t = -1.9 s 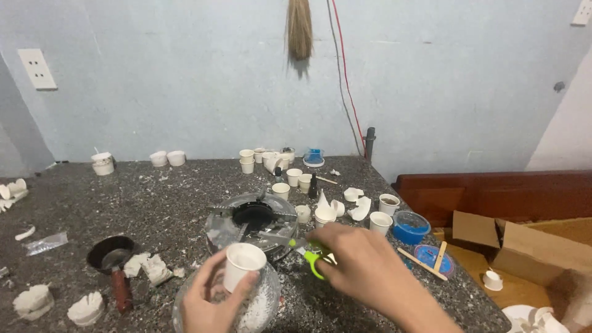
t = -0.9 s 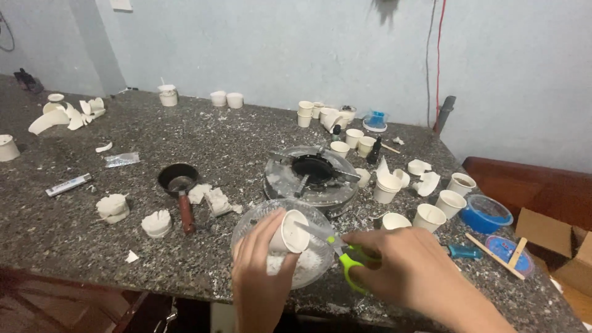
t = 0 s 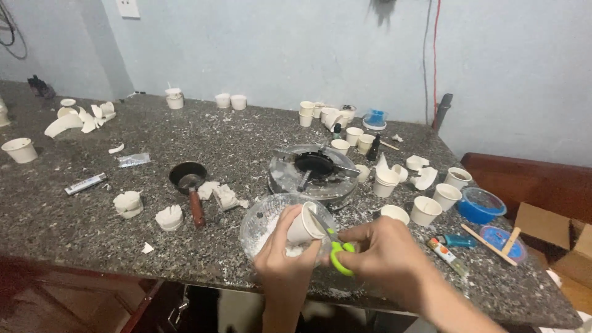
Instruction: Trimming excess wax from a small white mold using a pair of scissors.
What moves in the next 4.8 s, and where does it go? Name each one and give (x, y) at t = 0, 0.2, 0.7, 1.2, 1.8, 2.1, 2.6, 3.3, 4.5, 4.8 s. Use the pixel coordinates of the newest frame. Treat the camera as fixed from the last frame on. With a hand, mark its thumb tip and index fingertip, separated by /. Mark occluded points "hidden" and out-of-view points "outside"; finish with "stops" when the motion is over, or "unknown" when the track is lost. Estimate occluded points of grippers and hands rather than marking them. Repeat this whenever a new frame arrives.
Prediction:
green-handled scissors: (334, 240) (359, 242) (368, 232) (389, 230) (383, 254) (383, 245) (395, 253) (366, 248) (396, 256) (445, 280)
white paper cup mold: (306, 225) (300, 219) (302, 196) (326, 195) (321, 202) (325, 190) (333, 197) (330, 195) (304, 195) (311, 193)
small white wax candle: (312, 223) (304, 217) hidden hidden hidden hidden (333, 193) (329, 190) (314, 193) (311, 194)
left hand: (310, 240)/(299, 213) (313, 244)/(293, 199) (306, 195)/(303, 178) (320, 177)/(335, 181) (333, 191)/(338, 181) (316, 171)/(335, 172) (307, 166)/(356, 182) (310, 173)/(338, 170) (299, 173)/(303, 185) (305, 177)/(312, 187)
right hand: (332, 256)/(331, 248) (359, 256)/(347, 238) (358, 247)/(354, 227) (377, 226)/(360, 235) (375, 268)/(359, 250) (368, 266)/(357, 239) (365, 279)/(354, 241) (358, 264)/(327, 237) (426, 249)/(398, 231) (332, 190)/(339, 219)

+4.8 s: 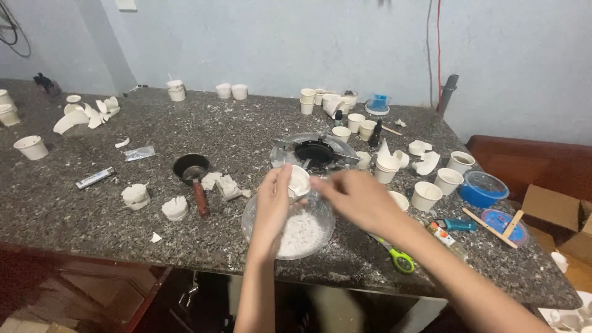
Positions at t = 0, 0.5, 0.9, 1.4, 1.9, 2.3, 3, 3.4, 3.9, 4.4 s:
white paper cup mold: (297, 182) (307, 188) (300, 198) (326, 178) (322, 179) (303, 189) (317, 199) (326, 198) (356, 180) (343, 189)
small white wax candle: (297, 183) (306, 188) (298, 199) (325, 179) (319, 178) (298, 182) (309, 200) (314, 201) (342, 184) (321, 182)
left hand: (289, 168)/(299, 176) (297, 166)/(309, 190) (289, 166)/(302, 195) (327, 179)/(318, 173) (301, 168)/(318, 178) (276, 169)/(302, 175) (307, 170)/(325, 194) (302, 168)/(326, 200) (333, 182)/(336, 176) (315, 178)/(333, 178)
right hand: (314, 178)/(323, 205) (304, 209)/(310, 226) (298, 223)/(294, 245) (332, 188)/(328, 212) (326, 191)/(328, 220) (311, 214)/(329, 236) (319, 198)/(323, 231) (338, 201)/(342, 228) (363, 179)/(356, 205) (351, 182)/(346, 213)

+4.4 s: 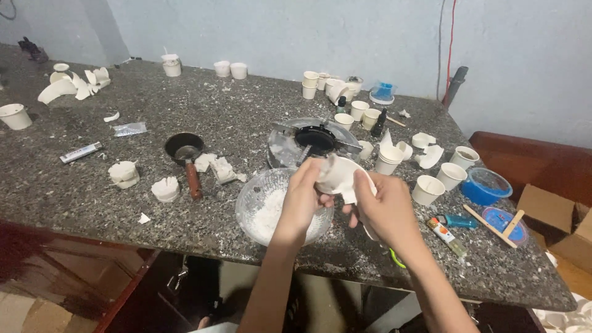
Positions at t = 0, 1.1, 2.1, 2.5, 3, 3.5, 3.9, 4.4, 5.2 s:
green-handled scissors: (396, 256) (396, 256) (379, 249) (379, 250) (376, 235) (327, 178) (327, 219) (298, 217) (287, 219)
white paper cup mold: (344, 179) (422, 161) (393, 147) stops
small white wax candle: (323, 170) (275, 178) (262, 182) (265, 180) (260, 174) (289, 120) (289, 144) (287, 163) (281, 160)
left hand: (316, 166)/(335, 167) (296, 193)/(273, 169) (280, 198)/(257, 169) (280, 197)/(259, 167) (279, 187)/(261, 168) (301, 135)/(296, 111) (278, 128)/(295, 128) (278, 148)/(298, 148) (270, 146)/(292, 142)
right hand: (354, 172)/(347, 204) (437, 158)/(455, 178) (395, 256)/(407, 261) (398, 256)/(407, 262) (391, 251)/(384, 237) (326, 178)/(329, 182) (322, 223)/(336, 235) (294, 233)/(325, 242) (282, 233)/(317, 247)

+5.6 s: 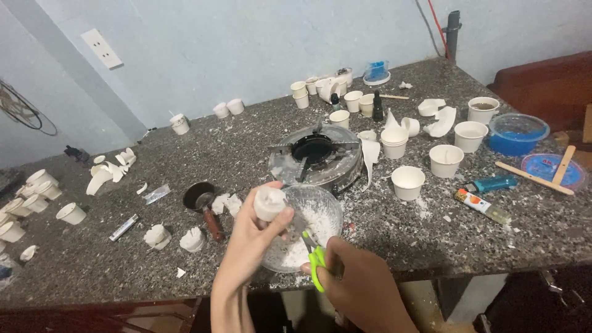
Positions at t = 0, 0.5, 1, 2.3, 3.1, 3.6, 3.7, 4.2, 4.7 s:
green-handled scissors: (312, 248) (305, 254) (299, 254) (304, 255) (310, 258) (304, 258) (304, 257) (312, 251) (302, 259)
small white wax candle: (269, 203) (262, 204) (250, 203) (255, 206) (261, 206) (267, 206) (270, 205) (264, 208) (265, 210)
left hand: (293, 215)/(286, 188) (288, 219)/(275, 186) (273, 212)/(263, 186) (223, 195)/(271, 199) (245, 199)/(277, 190) (253, 197)/(281, 194) (258, 199)/(283, 191) (250, 202)/(279, 195) (251, 201)/(279, 197)
right hand: (314, 268)/(334, 271) (296, 281)/(334, 276) (298, 279)/(331, 277) (294, 282)/(339, 280) (316, 278)/(338, 278) (294, 283)/(339, 283) (294, 282)/(339, 281) (313, 272)/(339, 278) (293, 284)/(339, 285)

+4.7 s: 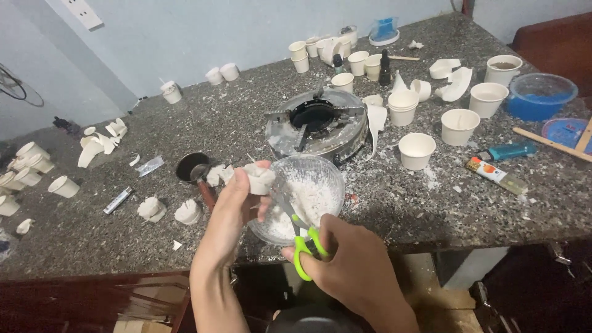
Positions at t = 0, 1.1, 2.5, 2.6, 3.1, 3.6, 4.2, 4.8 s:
green-handled scissors: (300, 231) (299, 234) (302, 233) (304, 234) (312, 222) (298, 233) (295, 237) (287, 242)
small white wax candle: (259, 180) (259, 181) (265, 181) (266, 182) (245, 179) (252, 184) (255, 186) (240, 191)
left hand: (243, 170)/(274, 167) (243, 173)/(273, 168) (257, 179)/(278, 167) (257, 180)/(279, 169) (221, 168)/(265, 169) (230, 167)/(276, 175) (242, 171)/(269, 170) (228, 164)/(261, 176)
right hand: (290, 256)/(339, 257) (289, 258)/(336, 257) (291, 260)/(342, 258) (295, 261)/(344, 259) (318, 243)/(344, 255) (287, 257)/(333, 257) (282, 262)/(330, 261) (283, 269)/(325, 266)

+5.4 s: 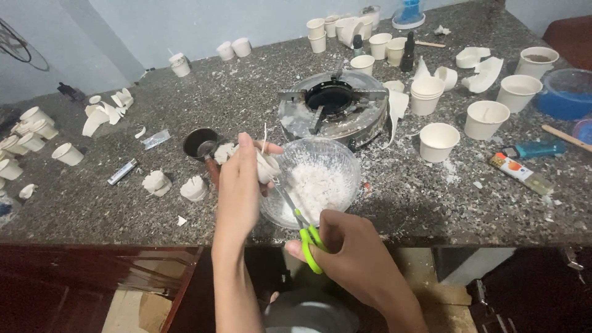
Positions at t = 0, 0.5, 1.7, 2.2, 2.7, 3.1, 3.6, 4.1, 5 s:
green-handled scissors: (303, 226) (314, 218) (304, 219) (307, 221) (304, 220) (312, 218) (311, 225) (314, 221) (315, 212)
small white wax candle: (265, 167) (275, 161) (259, 166) (279, 165) (262, 163) (277, 161) (256, 159) (281, 161) (281, 156)
left hand: (243, 135)/(284, 156) (259, 133)/(291, 145) (240, 138)/(278, 153) (265, 139)/(292, 152) (242, 137)/(277, 150) (260, 137)/(292, 131) (238, 136)/(281, 133) (263, 134)/(293, 124) (271, 138)/(294, 141)
right hand: (288, 246)/(339, 251) (306, 236)/(344, 247) (304, 234)/(336, 249) (289, 238)/(339, 251) (299, 240)/(344, 247) (292, 235)/(343, 248) (295, 252)/(343, 249) (295, 243)/(343, 249) (303, 234)/(348, 245)

